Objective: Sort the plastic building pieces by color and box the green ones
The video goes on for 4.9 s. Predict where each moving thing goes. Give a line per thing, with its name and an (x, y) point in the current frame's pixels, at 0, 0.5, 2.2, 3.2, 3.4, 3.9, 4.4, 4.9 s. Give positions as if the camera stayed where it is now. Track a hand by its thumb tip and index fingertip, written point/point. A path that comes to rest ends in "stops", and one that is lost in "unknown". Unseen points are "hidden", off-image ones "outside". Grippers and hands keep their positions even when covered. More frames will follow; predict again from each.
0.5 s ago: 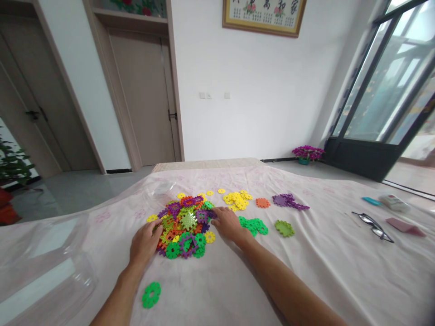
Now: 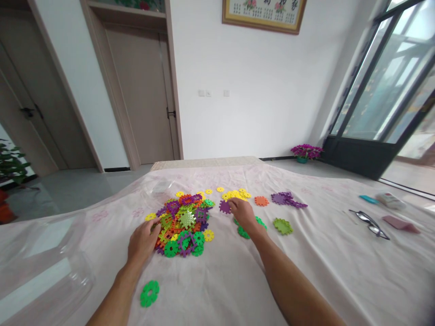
purple gear piece: (225, 206) (283, 197) (285, 197) (285, 197) hidden hidden hidden hidden
purple gear piece: (200, 216) (200, 216) (200, 216) (257, 199) (284, 196) stops
yellow flower disc: (208, 235) (208, 235) (208, 235) (208, 235) (208, 235) (208, 241) (234, 201) hidden
right hand: (230, 202)/(227, 205) (279, 200)/(281, 194) (266, 198)/(268, 191) (261, 198)/(260, 196) (273, 198)/(278, 193) (208, 249)/(210, 233) (234, 207)/(233, 203) (204, 249)/(206, 236)

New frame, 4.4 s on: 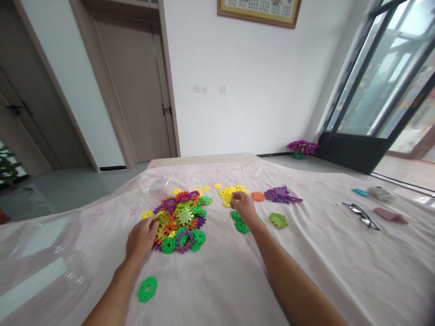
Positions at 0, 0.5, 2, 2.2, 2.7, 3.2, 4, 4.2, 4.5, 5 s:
lime green gear piece: (185, 215) (185, 215) (185, 215) (185, 215) (185, 216) (213, 204) (268, 210) stops
left hand: (156, 222)/(158, 217) (156, 221)/(158, 217) (155, 221)/(157, 217) (155, 220)/(157, 217) (161, 220)/(161, 216) (161, 221)/(161, 216) (146, 226)/(141, 220) (146, 241)/(136, 230) (145, 243)/(138, 232) (146, 244)/(144, 236)
right hand: (232, 202)/(230, 198) (202, 244)/(204, 232) (186, 248)/(176, 247) (219, 215)/(213, 217) (189, 218)/(196, 219) (218, 204)/(220, 207) (246, 222)/(245, 212) (251, 220)/(249, 213) (246, 221)/(245, 212) (243, 224)/(240, 216)

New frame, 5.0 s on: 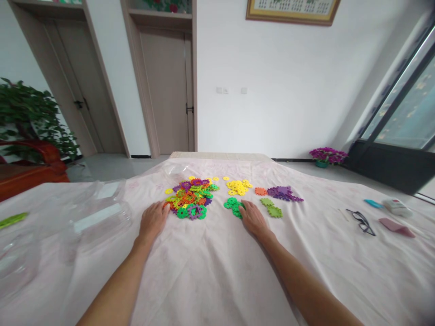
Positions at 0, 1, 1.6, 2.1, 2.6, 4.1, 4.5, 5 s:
green flower disc: hidden hidden hidden hidden (215, 186) (231, 189) hidden hidden
right hand: (241, 206)/(241, 201) (239, 207)/(237, 202) (240, 207)/(237, 203) (241, 208)/(237, 203) (241, 208)/(237, 204) (232, 186)/(231, 191) (211, 197)/(212, 193) (209, 198)/(206, 195)

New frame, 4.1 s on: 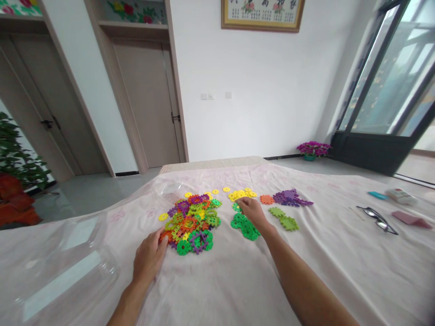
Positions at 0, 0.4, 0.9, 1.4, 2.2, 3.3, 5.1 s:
lime green gear piece: (211, 218) (211, 218) (211, 218) (211, 218) (211, 218) (218, 218) (283, 216)
left hand: (164, 237)/(165, 229) (166, 237)/(165, 228) (166, 237)/(165, 228) (166, 238)/(165, 229) (167, 237)/(166, 229) (161, 229)/(162, 233) (169, 227)/(171, 219)
right hand: (238, 202)/(237, 208) (216, 220)/(216, 213) (214, 222)/(209, 217) (254, 201)/(250, 197) (281, 201)/(280, 200) (220, 218)/(218, 218) unknown

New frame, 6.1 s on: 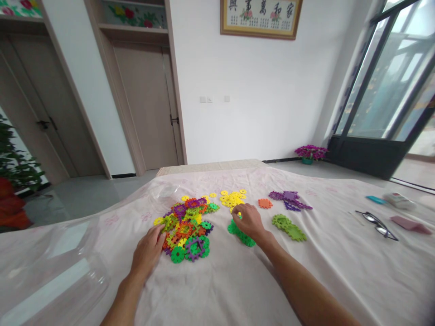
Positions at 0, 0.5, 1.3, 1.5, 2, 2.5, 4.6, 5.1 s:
green flower disc: (207, 225) (205, 225) (238, 219) (239, 222) hidden hidden hidden hidden
orange gear piece: hidden hidden hidden hidden (202, 231) (203, 231) (265, 202) (264, 203)
right hand: (235, 215)/(233, 217) (213, 238)/(205, 236) (242, 210)/(239, 212) (244, 212)/(245, 218) (221, 226)/(216, 221) (204, 237)/(204, 236) (273, 204)/(269, 206) (241, 215)/(233, 208)

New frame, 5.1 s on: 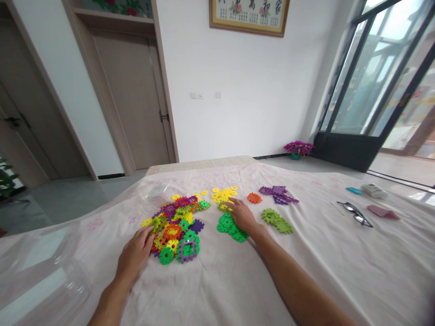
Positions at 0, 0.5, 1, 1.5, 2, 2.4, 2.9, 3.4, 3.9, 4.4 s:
large green flower ring: (191, 239) (191, 239) (191, 239) (191, 239) (192, 240) (223, 226) (225, 224) hidden hidden hidden
purple square frame piece: hidden hidden hidden hidden hidden (196, 243) (194, 247) (227, 207) (254, 197) (253, 200)
right hand: (232, 211)/(224, 205) (238, 207)/(233, 207) (274, 205)/(272, 208) (207, 240)/(191, 229) (194, 245)/(189, 246) (225, 221)/(219, 223) (195, 261)/(185, 244) (223, 205)/(221, 207) (254, 198)/(251, 192) (203, 242)/(193, 235)

